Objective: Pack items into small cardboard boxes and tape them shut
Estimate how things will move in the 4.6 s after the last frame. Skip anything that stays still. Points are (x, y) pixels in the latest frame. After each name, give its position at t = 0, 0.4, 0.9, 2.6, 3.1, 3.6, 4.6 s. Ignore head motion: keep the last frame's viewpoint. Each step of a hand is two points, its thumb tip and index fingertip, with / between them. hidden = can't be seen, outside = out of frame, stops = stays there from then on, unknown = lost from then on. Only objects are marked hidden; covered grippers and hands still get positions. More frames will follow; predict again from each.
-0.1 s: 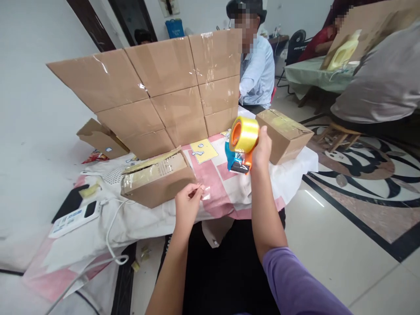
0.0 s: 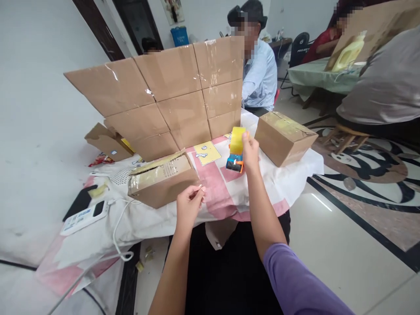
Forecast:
tape dispenser with yellow roll: (237, 150) (228, 157) (228, 150) (228, 150) (230, 154) stops
strip of clear tape: (203, 193) (189, 185) (184, 187) (179, 160) hidden hidden hidden
left hand: (205, 188)/(205, 193) (189, 187)/(187, 185) (185, 191)/(185, 188) (183, 186)/(178, 172) (190, 190)/(190, 177) (193, 192)/(193, 182) (187, 192)/(189, 200)
right hand: (246, 133)/(237, 140) (230, 142)/(235, 141) (185, 184)/(186, 189) (180, 148)/(177, 142) unknown

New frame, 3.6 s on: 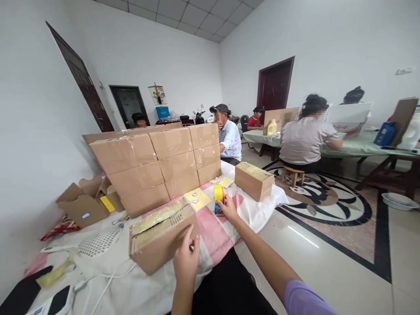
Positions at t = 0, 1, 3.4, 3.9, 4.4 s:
left hand: (196, 236)/(193, 227) (189, 238)/(192, 248) unknown

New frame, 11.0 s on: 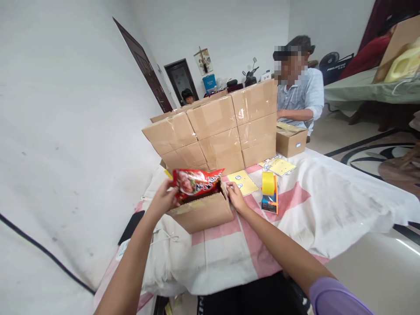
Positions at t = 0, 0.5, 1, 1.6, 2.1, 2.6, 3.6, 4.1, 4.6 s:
tape dispenser with yellow roll: (269, 192) (269, 192) (269, 192) (266, 183) (263, 194) (237, 204) (256, 208) (256, 212) (253, 213)
red snack packet: (198, 183) (214, 193) hidden hidden hidden hidden hidden hidden hidden
strip of clear tape: hidden hidden hidden hidden hidden hidden (252, 244) (252, 255) (245, 247)
left hand: (180, 190)/(177, 186) (200, 202)/(199, 202) (179, 211)/(172, 200) (203, 208)/(198, 198) (208, 207)/(197, 196) unknown
right hand: (227, 186)/(227, 187) (226, 187)/(225, 185) (222, 192)/(219, 180) (253, 178)/(255, 172) (261, 189)/(260, 187) (245, 193)/(247, 207) (271, 187)/(267, 201) (267, 190)/(262, 200) unknown

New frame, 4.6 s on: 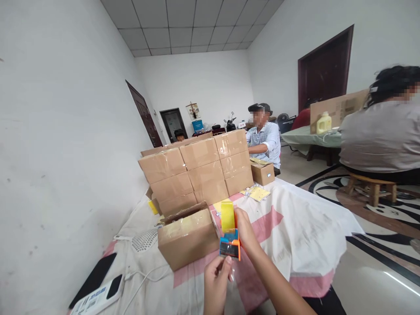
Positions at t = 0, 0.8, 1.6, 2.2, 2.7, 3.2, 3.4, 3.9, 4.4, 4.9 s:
tape dispenser with yellow roll: (234, 231) (228, 230) (226, 233) (227, 232) (251, 222) (246, 222) stops
strip of clear tape: (230, 266) (227, 263) (220, 263) (225, 261) (228, 271) (189, 262) (185, 265) (174, 276) (195, 220) (196, 218)
left hand: (228, 255)/(232, 273) (226, 257)/(230, 272) (227, 260)/(225, 278) (224, 257)/(230, 267) (233, 263)/(235, 281) (191, 263)/(186, 247) (184, 265)/(176, 248) (178, 280)/(168, 254) (183, 222)/(186, 208) (192, 238)/(193, 220)

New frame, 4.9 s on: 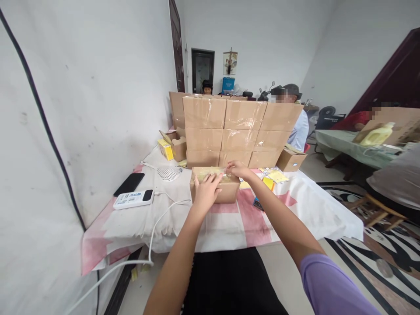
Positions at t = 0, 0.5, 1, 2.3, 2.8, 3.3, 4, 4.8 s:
small white label sticker: hidden hidden hidden (239, 185) (227, 187) (219, 192) (233, 209) hidden
left hand: (219, 187)/(223, 174) (219, 188)/(225, 179) (219, 188)/(225, 179) (239, 185)/(237, 190) (230, 186)/(226, 191) (220, 192)/(218, 195) (233, 210)/(232, 215) (201, 193)/(197, 194)
right hand: (223, 170)/(226, 171) (240, 163)/(244, 155) (235, 176)/(238, 173) (243, 186)/(240, 179) (242, 170)/(242, 170) unknown

